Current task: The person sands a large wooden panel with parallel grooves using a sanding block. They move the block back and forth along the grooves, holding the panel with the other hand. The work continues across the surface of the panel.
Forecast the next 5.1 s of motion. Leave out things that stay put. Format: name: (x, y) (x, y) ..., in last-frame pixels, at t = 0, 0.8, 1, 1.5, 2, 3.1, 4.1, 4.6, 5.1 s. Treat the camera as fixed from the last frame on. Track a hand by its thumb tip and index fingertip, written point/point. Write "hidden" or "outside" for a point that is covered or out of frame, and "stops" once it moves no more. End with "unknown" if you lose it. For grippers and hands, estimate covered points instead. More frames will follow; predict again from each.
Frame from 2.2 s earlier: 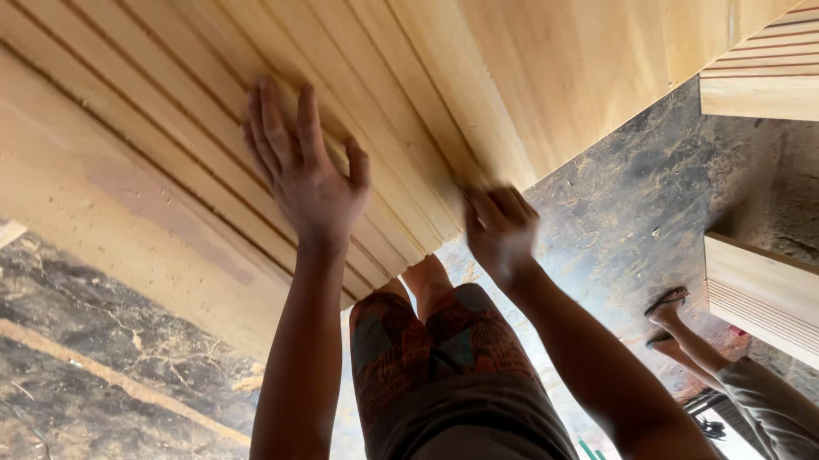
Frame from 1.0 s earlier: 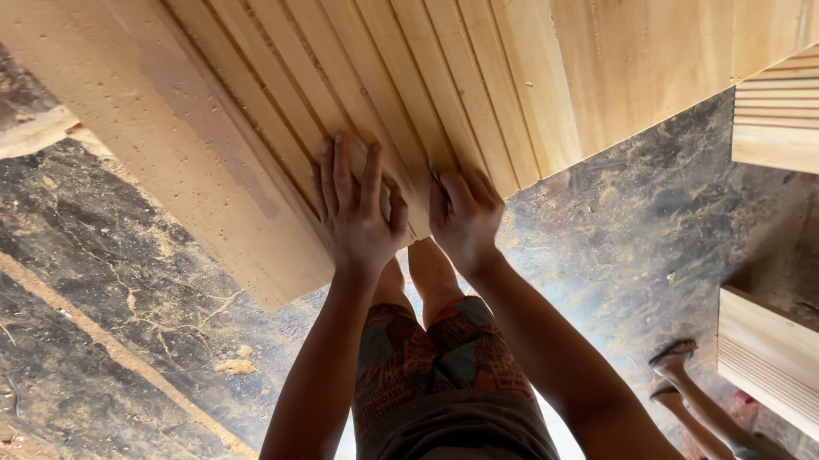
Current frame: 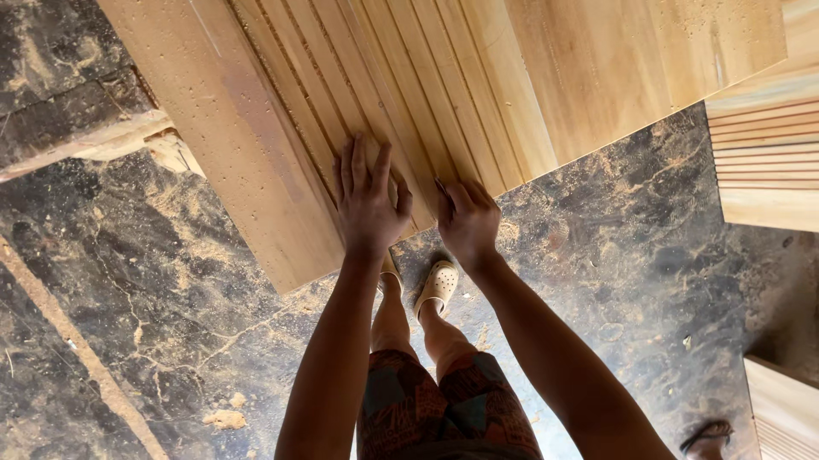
small folded piece of sandpaper: (440, 188) (458, 184) (457, 168) (460, 167) (464, 175) (459, 206) (425, 143) (494, 218) (472, 189)
yellowish sanding block: (386, 189) (401, 177) (399, 171) (402, 172) (407, 180) hidden hidden hidden (400, 170)
left hand: (398, 180)/(384, 143) (412, 170)/(401, 134) (411, 166)/(400, 128) (414, 167)/(401, 129) (417, 174)/(404, 137) (411, 171)/(406, 143) (414, 189)/(408, 162) (418, 184)/(410, 158) (411, 159)/(400, 133)
right hand: (444, 187)/(447, 192) (460, 183)/(460, 180) (460, 172)/(463, 175) (459, 169)/(472, 179) (464, 177)/(477, 189) (459, 204)/(462, 207) (428, 161)/(432, 163) (491, 217)/(495, 222) (475, 185)/(476, 185)

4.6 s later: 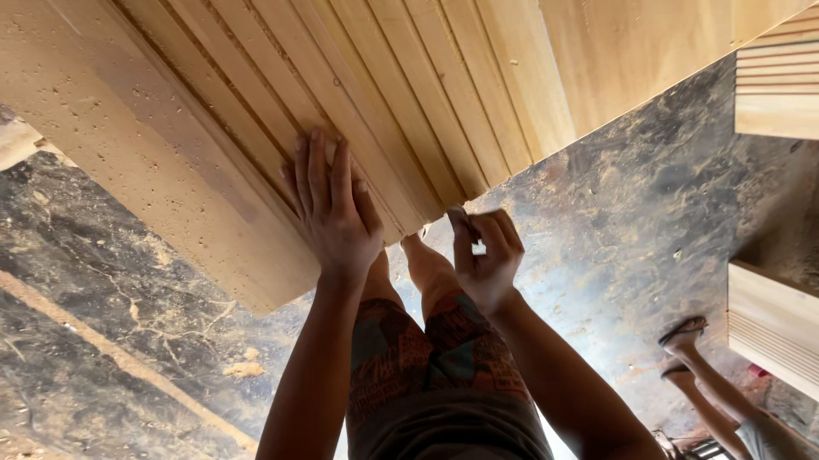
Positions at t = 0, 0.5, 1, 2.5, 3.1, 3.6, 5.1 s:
small folded piece of sandpaper: (461, 220) (431, 184) (420, 183) outside outside outside outside
yellowish sanding block: hidden (330, 161) (320, 122) hidden hidden hidden hidden
left hand: (356, 182)/(342, 145) (346, 143)/(324, 105) (335, 118)/(295, 69) (317, 98)/(291, 52) (324, 95)/(292, 38) (332, 94)/(304, 42) (331, 98)/(305, 39)
right hand: (458, 217)/(462, 225) (435, 177)/(435, 179) (423, 177)/(423, 183) outside outside outside outside

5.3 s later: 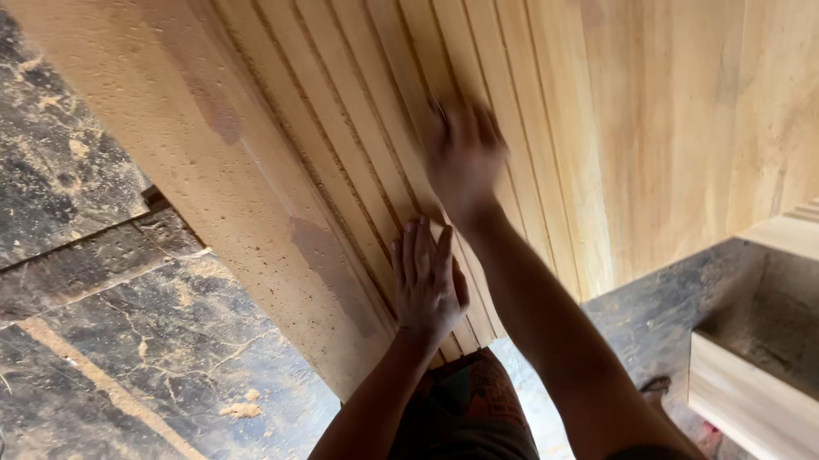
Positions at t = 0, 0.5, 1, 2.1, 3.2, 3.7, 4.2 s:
small folded piece of sandpaper: (439, 111) (457, 219) (459, 221) (512, 361) (560, 294) (560, 303) (556, 279)
yellowish sanding block: hidden hidden (356, 171) (392, 178) (493, 251) stops
left hand: (449, 261)/(443, 225) (417, 255)/(396, 223) (374, 169)/(324, 116) (408, 180)/(371, 136) (512, 248)/(488, 207) stops
right hand: (433, 95)/(436, 94) (455, 206)/(460, 217) (466, 218)/(460, 220) (512, 364)/(518, 372) (563, 292)/(567, 294) (560, 298)/(565, 298) (552, 272)/(558, 282)

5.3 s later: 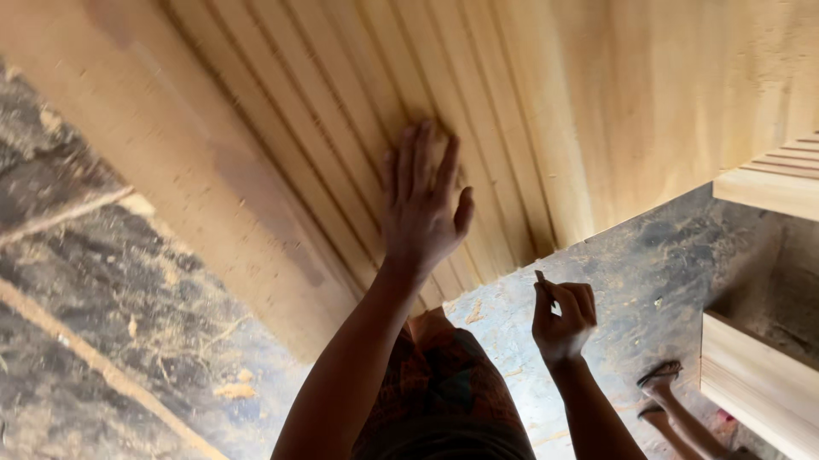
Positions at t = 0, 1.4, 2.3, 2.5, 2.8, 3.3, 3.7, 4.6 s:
small folded piece of sandpaper: (543, 281) (404, 260) (391, 251) (385, 221) (379, 208) (352, 161) (350, 165) (315, 110)
yellowish sanding block: (448, 179) (342, 266) (341, 263) (341, 262) (344, 266) (342, 263) (341, 261) (334, 263)
left hand: (463, 192)/(449, 140) (351, 252)/(330, 223) (349, 251)/(329, 221) (351, 250)/(331, 221) (353, 251)/(333, 220) (354, 250)/(331, 221) (353, 247)/(330, 218) (346, 251)/(323, 221)
right hand: (535, 278)/(539, 283) (402, 254)/(406, 260) (391, 243)/(392, 251) (392, 238)/(395, 245) (388, 220)/(390, 222) (366, 186)/(374, 194) (361, 186)/(370, 197) (327, 131)/(331, 135)

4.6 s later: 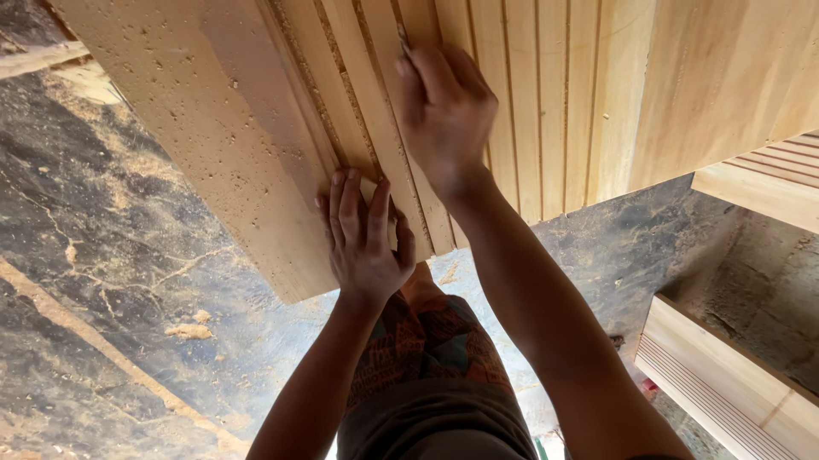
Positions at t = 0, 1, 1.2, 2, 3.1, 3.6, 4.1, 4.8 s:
small folded piece of sandpaper: (404, 42) outside outside hidden hidden hidden hidden (389, 41)
yellowish sanding block: (386, 230) (296, 42) (296, 48) (293, 43) (306, 60) (304, 52) (309, 47) (309, 68)
left hand: (399, 218)/(381, 180) (322, 41)/outside (319, 44)/outside (319, 44)/outside (326, 52)/outside (328, 55)/outside (331, 57)/outside (332, 50)/outside
right hand: (413, 72)/(417, 78) (382, 14)/(380, 17) (375, 5)/(374, 11) unknown

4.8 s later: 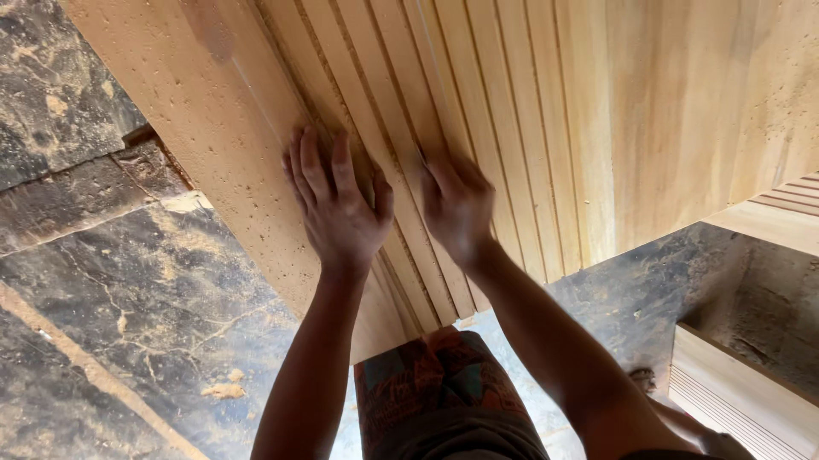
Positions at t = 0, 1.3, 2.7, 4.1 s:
small folded piece of sandpaper: (422, 156) (390, 58) (409, 118) (414, 145)
left hand: (375, 162)/(339, 120) (378, 162)/(341, 122) (378, 160)/(341, 121) (393, 173)/(356, 136)
right hand: (425, 149)/(421, 145) (399, 71)/(397, 68) (412, 107)/(410, 109) (426, 158)/(421, 149)

